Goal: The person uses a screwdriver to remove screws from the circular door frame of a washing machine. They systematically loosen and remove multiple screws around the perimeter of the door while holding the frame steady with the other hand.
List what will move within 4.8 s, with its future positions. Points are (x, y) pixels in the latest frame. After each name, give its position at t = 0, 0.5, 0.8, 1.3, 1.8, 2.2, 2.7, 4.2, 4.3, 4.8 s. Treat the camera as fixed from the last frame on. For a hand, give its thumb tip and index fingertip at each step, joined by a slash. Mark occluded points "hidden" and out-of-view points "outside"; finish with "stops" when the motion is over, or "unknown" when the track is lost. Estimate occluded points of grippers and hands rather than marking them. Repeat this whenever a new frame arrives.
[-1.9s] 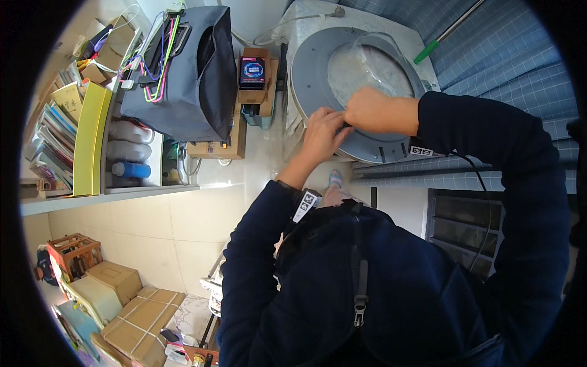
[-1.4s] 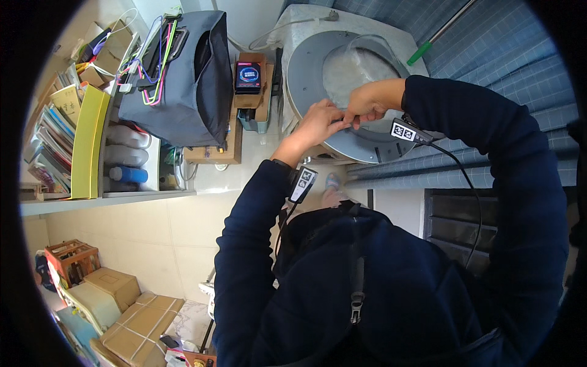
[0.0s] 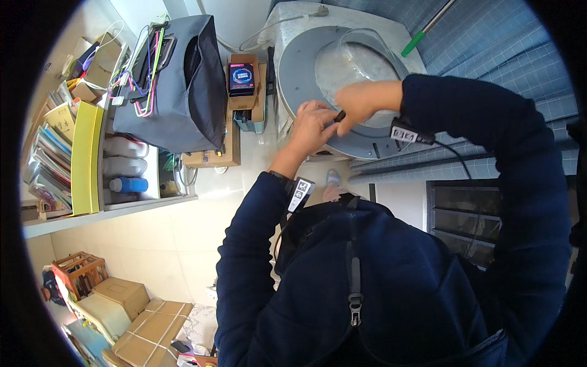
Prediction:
black-handled screwdriver: (340, 116) (341, 117) (342, 119) (340, 118) (337, 118) (338, 117) (340, 114) (330, 113) (330, 114) (327, 109)
left hand: (338, 126)/(338, 117) (340, 126)/(340, 118) (340, 127)/(341, 118) (337, 126)/(336, 117) (338, 125)/(337, 116) (337, 126)/(337, 116) (337, 125)/(336, 116) (338, 124)/(336, 110) stops
right hand: (344, 129)/(351, 120) (346, 125)/(352, 119) (341, 124)/(361, 124) (343, 123)/(345, 115) (339, 123)/(347, 113) (340, 123)/(355, 112) (345, 118)/(348, 110) (344, 122)/(337, 106) (346, 121)/(339, 107) (339, 118)/(338, 108)

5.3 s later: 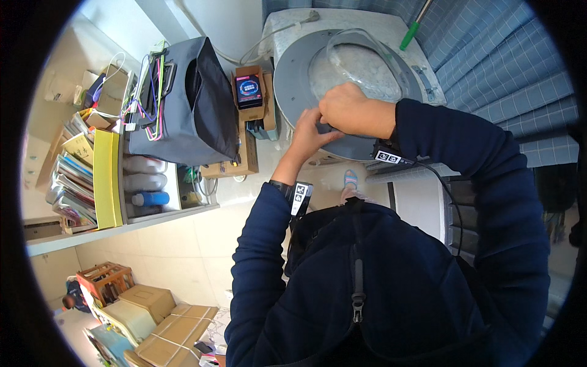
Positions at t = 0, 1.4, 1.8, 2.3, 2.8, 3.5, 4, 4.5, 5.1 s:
black-handled screwdriver: (321, 117) (387, 146) (386, 142) (383, 141) (386, 141) (379, 148) (380, 150) (382, 141) (376, 144)
left hand: (333, 132)/(330, 115) (362, 133)/(359, 141) (362, 135)/(359, 141) (364, 140)/(361, 142) (364, 144)/(362, 142) (380, 158)/(377, 148) (385, 156)/(381, 150) (386, 152)/(381, 144) (376, 152)/(380, 145)
right hand: (336, 124)/(332, 114) (387, 144)/(396, 149) (386, 140)/(396, 146) (382, 144)/(393, 147) (388, 150)/(391, 139) (387, 153)/(389, 143) (389, 152)/(392, 143) (381, 145)/(397, 149) (389, 145)/(384, 139)

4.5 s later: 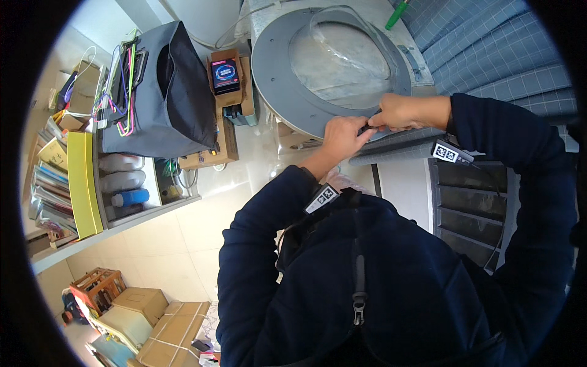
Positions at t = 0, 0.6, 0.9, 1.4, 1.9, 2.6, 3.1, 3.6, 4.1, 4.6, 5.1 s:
black-handled screwdriver: (371, 122) (364, 125) (365, 127) (366, 130) (368, 126) (363, 127) (361, 128) (366, 130) (372, 132) (361, 129) (366, 122)
left hand: (374, 133)/(368, 126) (363, 133)/(367, 126) (366, 133)/(369, 126) (365, 137)/(366, 129) (369, 134)/(369, 128) (360, 137)/(359, 130) (366, 136)/(360, 129) (368, 138)/(368, 132) (376, 139)/(372, 131) (371, 139)/(368, 131) (368, 134)/(370, 121)
right hand: (369, 126)/(386, 131) (377, 126)/(372, 119) (370, 132)/(385, 129) (375, 136)/(381, 129) (365, 128)/(382, 133) (367, 135)/(375, 134) (366, 133)/(377, 127) (380, 135)/(380, 130) (370, 133)/(382, 142) (371, 139)/(377, 129) (384, 135)/(380, 132)

